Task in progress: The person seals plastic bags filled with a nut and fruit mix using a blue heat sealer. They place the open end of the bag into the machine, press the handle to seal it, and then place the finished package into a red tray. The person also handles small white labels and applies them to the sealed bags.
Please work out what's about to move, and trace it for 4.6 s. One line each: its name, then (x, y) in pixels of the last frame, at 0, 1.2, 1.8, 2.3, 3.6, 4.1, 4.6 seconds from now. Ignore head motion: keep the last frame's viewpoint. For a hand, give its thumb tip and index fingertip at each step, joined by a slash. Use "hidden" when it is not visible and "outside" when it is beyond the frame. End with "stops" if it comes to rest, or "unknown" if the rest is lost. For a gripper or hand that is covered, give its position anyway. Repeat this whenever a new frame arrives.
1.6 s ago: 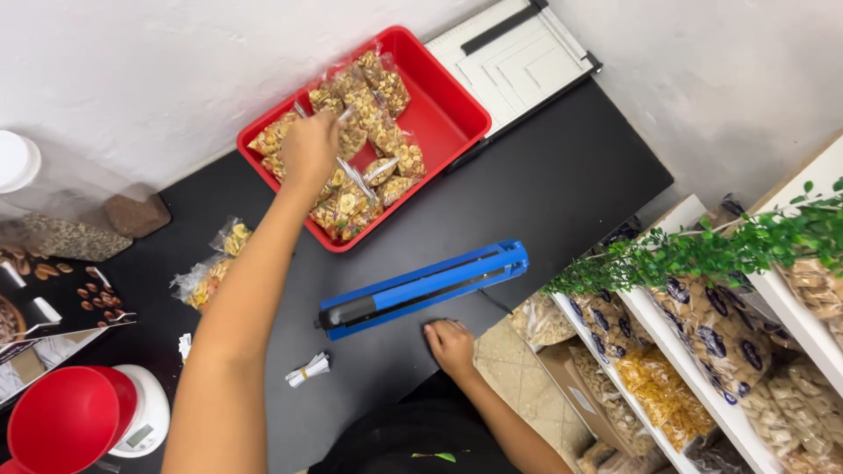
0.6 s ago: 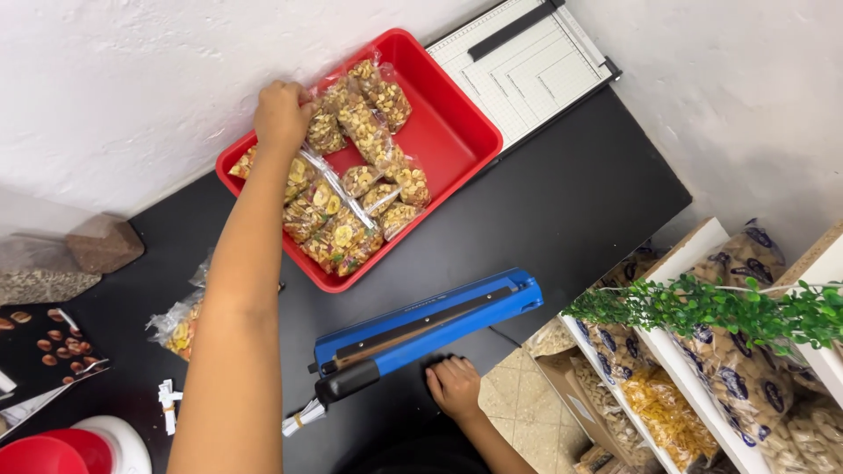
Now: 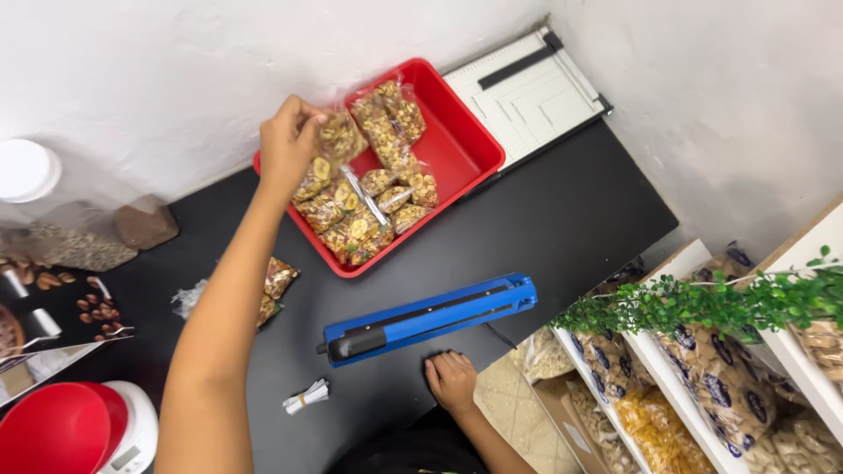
small clear bag of nuts: (339, 136) (394, 420) (384, 411) (380, 422) (389, 432) stops
left hand: (319, 117)/(318, 124) (389, 393)/(387, 397) (390, 394)/(379, 361) (389, 396)/(380, 369) (380, 385)/(381, 379) (377, 376)/(376, 382) (376, 377)/(375, 379)
right hand: (428, 358)/(434, 369) (386, 389)/(391, 360) (388, 390)/(388, 365) (388, 396)/(389, 379) (385, 408)/(386, 381) (400, 380)/(400, 378) (396, 394)/(397, 367)

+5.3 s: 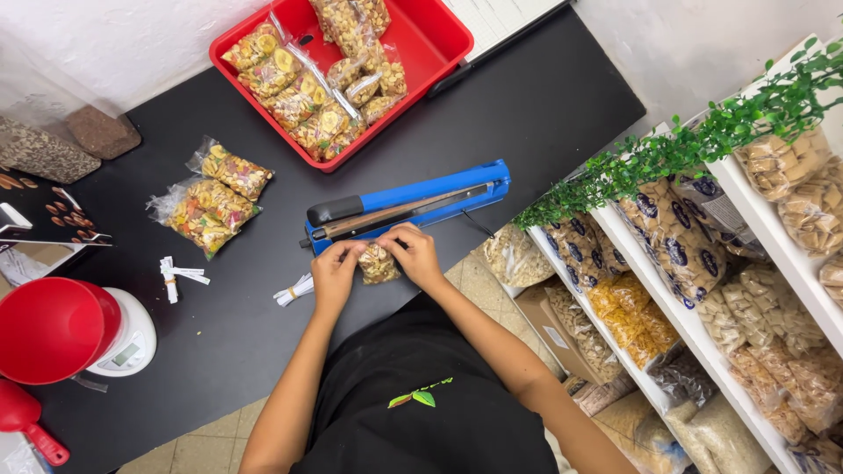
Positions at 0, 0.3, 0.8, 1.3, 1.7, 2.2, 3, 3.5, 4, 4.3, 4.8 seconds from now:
small clear bag of nuts: (377, 263) (380, 252) (375, 247) (382, 249) (380, 251) (383, 251) (377, 248) stops
left hand: (366, 244)/(366, 246) (363, 228)/(363, 229) (362, 224)/(362, 225) (358, 219)/(351, 220) (350, 217)/(347, 216) (348, 222)/(345, 216) (355, 221)/(373, 217) (352, 223)/(360, 218) (353, 224)/(373, 211) (371, 237)/(379, 218) (372, 236)/(376, 216)
right hand: (378, 240)/(379, 242) (384, 222)/(383, 222) (383, 232)/(382, 210) (383, 214)/(391, 215) (388, 211)/(392, 209) (384, 205)/(387, 199) (385, 223)/(386, 212) (369, 255)/(360, 232) stops

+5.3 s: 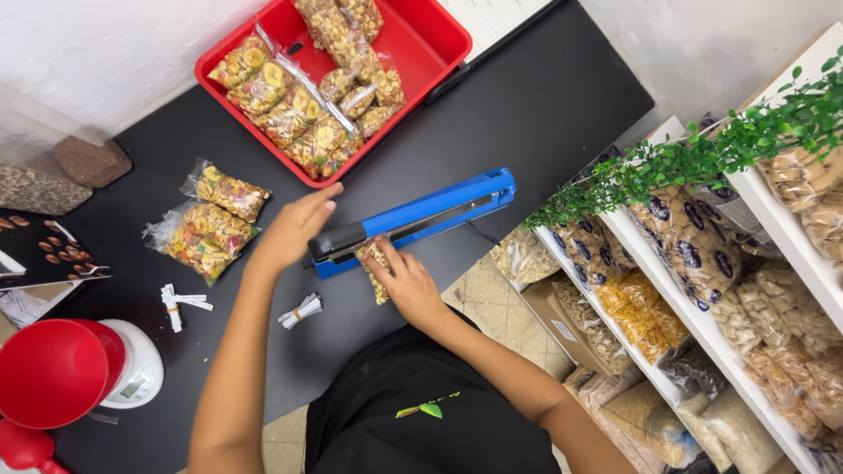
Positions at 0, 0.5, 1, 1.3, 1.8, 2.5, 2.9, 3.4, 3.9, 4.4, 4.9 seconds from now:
left hand: (330, 203)/(342, 187) (346, 234)/(356, 220) (334, 243)/(346, 231) (332, 243)/(340, 227) (332, 240)/(342, 233) (330, 241)/(341, 238) (331, 241)/(342, 238) (331, 241)/(342, 238) (329, 241)/(338, 240) (307, 219)/(336, 225) (361, 235)/(351, 223)

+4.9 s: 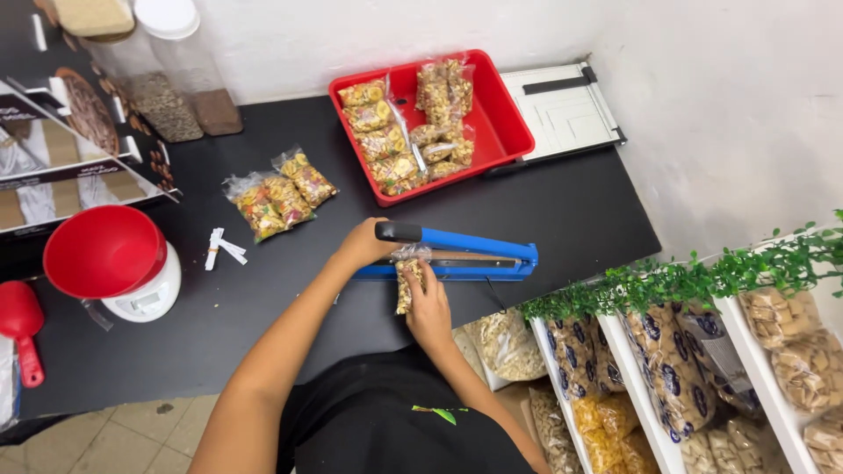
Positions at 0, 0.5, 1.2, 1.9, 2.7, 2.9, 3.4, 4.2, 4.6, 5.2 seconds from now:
small clear bag of nuts: (410, 276) (404, 283) (400, 294) (392, 291) (393, 289) (393, 289) (392, 290) (391, 283) stops
banded bundle of white labels: (316, 291) (316, 291) (316, 291) (316, 291) (316, 291) (316, 291) (316, 291) (316, 291) (316, 291) (345, 295)
left hand: (404, 244)/(397, 234) (403, 247)/(400, 239) (403, 274)/(401, 278) (397, 283)/(395, 280) (397, 278)/(396, 278) (396, 279)/(394, 279) (388, 276)/(386, 277) (379, 269)/(380, 270) (344, 262)/(347, 257) (342, 309)/(342, 293)
right hand: (409, 297)/(404, 269) (403, 297)/(403, 273) (403, 320)/(399, 304) (411, 280)/(411, 280) (414, 275)/(412, 276) (414, 276)/(413, 278) (411, 277)/(411, 278) (414, 273)/(418, 272) (411, 273)/(414, 270) (404, 302)/(401, 299)

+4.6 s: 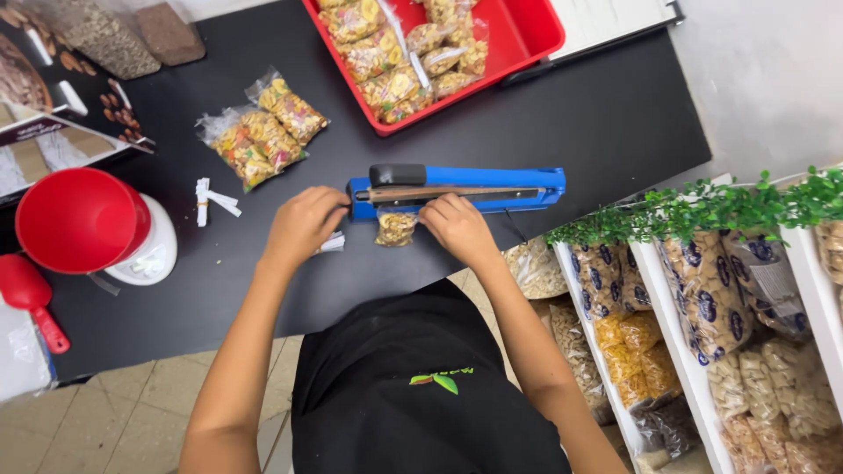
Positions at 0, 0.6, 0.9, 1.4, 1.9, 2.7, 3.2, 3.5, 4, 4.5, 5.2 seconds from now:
banded bundle of white labels: (332, 242) (348, 246) (387, 258) (393, 260) (400, 251) (433, 249) (448, 276) (386, 264) (308, 248) stops
small white label strip: hidden hidden hidden hidden hidden hidden (501, 265) (725, 357) (640, 331) (510, 299) (368, 265)
left hand: (344, 211)/(346, 205) (349, 260)/(346, 243) (385, 271)/(385, 254) (394, 267)/(396, 257) (402, 258)/(400, 250) (426, 257)/(424, 246) (417, 280)/(424, 271) unknown
right hand: (420, 218)/(423, 214) (413, 255)/(409, 252) (399, 259)/(398, 249) (404, 258)/(405, 250) (408, 252)/(411, 249) (436, 244)/(439, 246) (554, 277)/(548, 286) (771, 380)/(757, 390) (671, 363)/(667, 370) (786, 310)/(791, 315) (380, 283)/(376, 285)

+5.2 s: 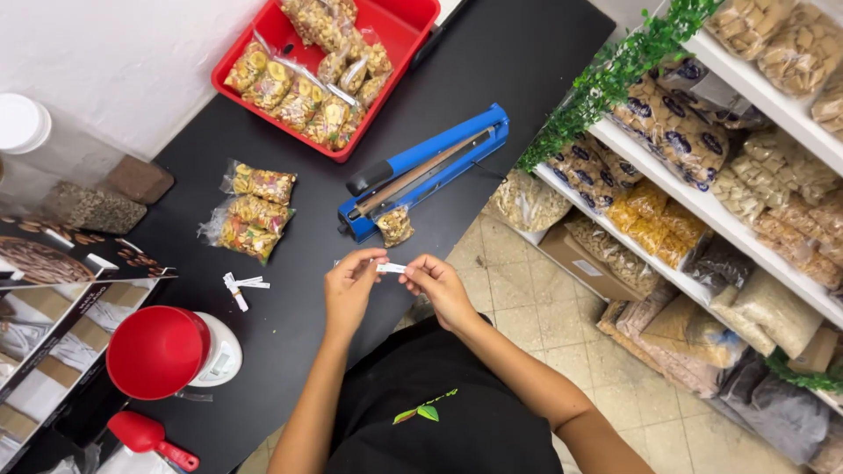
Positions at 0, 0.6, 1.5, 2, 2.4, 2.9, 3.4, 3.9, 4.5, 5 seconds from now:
small white label strip: (391, 269) (391, 299) (387, 309) (385, 308) (396, 288) (423, 223) (395, 202) hidden hidden (403, 210)
small white label strip: hidden (372, 285) (284, 312) (304, 302) (298, 297) stops
left hand: (380, 261)/(384, 250) (380, 282)/(381, 275) (289, 308)/(285, 304) (305, 304)/(303, 294) (385, 230)/(388, 213) (385, 227)/(385, 221) (381, 225)/(380, 220) (390, 214)/(390, 210) (384, 212)/(382, 209) (388, 204)/(385, 208)
right hand: (405, 268)/(403, 272) (388, 295)/(379, 291) (587, 160)/(576, 142) (374, 307)/(375, 297) (390, 285)/(392, 277) (417, 229)/(418, 214) (403, 209)/(392, 207) (388, 212)/(382, 196) (398, 204)/(397, 201) (409, 206)/(410, 204)

